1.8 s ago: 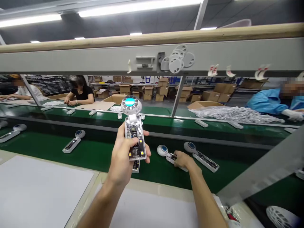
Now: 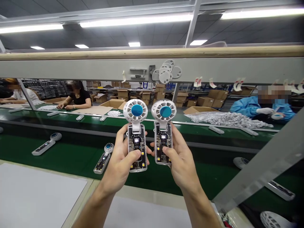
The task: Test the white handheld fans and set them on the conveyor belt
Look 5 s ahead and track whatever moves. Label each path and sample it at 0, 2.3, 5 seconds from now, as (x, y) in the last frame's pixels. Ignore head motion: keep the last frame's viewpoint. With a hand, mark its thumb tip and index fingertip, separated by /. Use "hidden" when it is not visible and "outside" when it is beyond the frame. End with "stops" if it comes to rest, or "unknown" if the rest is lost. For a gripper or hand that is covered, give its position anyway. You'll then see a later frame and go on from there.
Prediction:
white handheld fan: (137, 136) (126, 146) hidden
white handheld fan: (164, 133) (188, 154) hidden
white handheld fan: (267, 181) (267, 181) (175, 143)
left hand: (142, 147)/(133, 125) (137, 146)/(126, 135) unknown
right hand: (163, 143)/(168, 122) (173, 148)/(173, 143) (169, 148)/(165, 140)

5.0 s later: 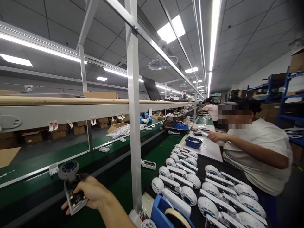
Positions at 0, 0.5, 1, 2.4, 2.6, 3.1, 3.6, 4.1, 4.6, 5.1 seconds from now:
white handheld fan: (73, 188) (53, 194) (23, 204) outside outside hidden hidden outside outside outside
white handheld fan: (148, 164) (148, 164) (148, 164) (148, 164) (148, 164) (148, 164) (148, 164) (148, 164) (148, 164) outside
right hand: (75, 196)/(71, 187) (41, 223)/(53, 175) (36, 220)/(59, 165) (46, 205)/(61, 165) (45, 207)/(60, 165) (39, 212)/(55, 198) (53, 211)/(70, 186) (42, 221)/(43, 197) outside/(27, 227) outside

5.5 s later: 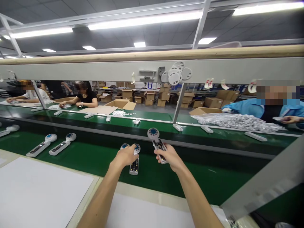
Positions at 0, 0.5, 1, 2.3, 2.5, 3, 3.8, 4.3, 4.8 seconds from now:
white handheld fan: (123, 153) (55, 139) stops
white handheld fan: (158, 146) (178, 134) (170, 138) (169, 138) (168, 139) (167, 139) (164, 140) (165, 141) (167, 139)
left hand: (138, 155)/(136, 147) (147, 157)/(149, 148) (169, 173)/(164, 139) (167, 172)/(161, 134) (167, 172)/(161, 135) (166, 172)/(162, 135) (166, 173)/(163, 137) (166, 174)/(163, 137) (164, 172)/(161, 134)
right hand: (155, 151)/(157, 148) (172, 140)/(175, 127) (166, 145)/(170, 127) (166, 147)/(169, 128) (165, 148)/(168, 128) (165, 147)/(168, 129) (164, 147)/(167, 129) (165, 154)/(167, 130) (165, 148)/(170, 128)

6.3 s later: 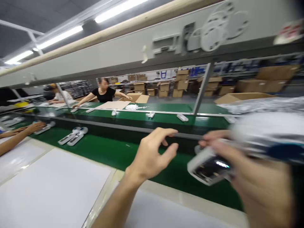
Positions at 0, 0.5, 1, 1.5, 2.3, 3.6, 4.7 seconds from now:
white handheld fan: hidden hidden (173, 170) (149, 161) (96, 143) stops
white handheld fan: hidden hidden (199, 161) (185, 146) (231, 122) (210, 136) (224, 139)
left hand: (176, 146)/(179, 133) (180, 154)/(178, 131) (156, 159)/(162, 152) (145, 129)/(144, 141) (156, 141)/(156, 134) (194, 176)/(181, 121) (192, 178)/(181, 121)
right hand: (199, 140)/(204, 136) (172, 150)/(170, 144) (194, 163)/(196, 156) (183, 156)/(185, 155) (211, 136)/(206, 126) (194, 153)/(188, 121) (190, 151)/(186, 120)

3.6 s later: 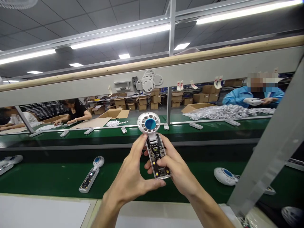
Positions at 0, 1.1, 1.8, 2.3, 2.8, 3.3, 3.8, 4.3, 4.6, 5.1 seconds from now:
white handheld fan: (154, 146) (155, 148) (155, 146) (191, 149) (223, 151) (173, 145) (180, 173) (166, 177) stops
white handheld fan: (240, 181) (240, 181) (240, 181) (240, 181) (240, 181) (240, 181) (163, 181) (141, 163) (143, 165) (153, 144)
left hand: (162, 181)/(146, 135) (160, 183)/(146, 135) (161, 182)/(147, 135) (152, 164)/(152, 147) (153, 165)/(155, 156) (155, 173)/(154, 163) (154, 183)/(149, 171) (139, 155)/(139, 146) (137, 150)/(131, 139) (160, 172)/(143, 133)

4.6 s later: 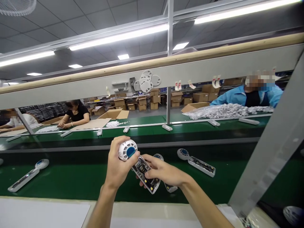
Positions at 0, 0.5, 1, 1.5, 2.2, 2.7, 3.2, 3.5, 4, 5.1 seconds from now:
white handheld fan: (140, 167) (152, 145) (153, 144) (154, 144) (155, 145) (154, 147) (154, 147) (153, 147) (153, 147) (151, 149)
left hand: (137, 151)/(130, 140) (159, 173)/(142, 134) (163, 180)/(145, 134) (163, 183)/(146, 134) (162, 182)/(146, 135) (162, 180)/(146, 134) (161, 180)/(147, 135) (159, 178)/(147, 136) stops
right hand: (144, 175)/(136, 164) (151, 152)/(152, 132) (154, 151)/(156, 129) (154, 153)/(157, 129) (154, 155)/(155, 130) (154, 154)/(155, 130) (154, 154)/(155, 131) (151, 156)/(155, 132) (153, 151)/(155, 132) (151, 150)/(154, 135)

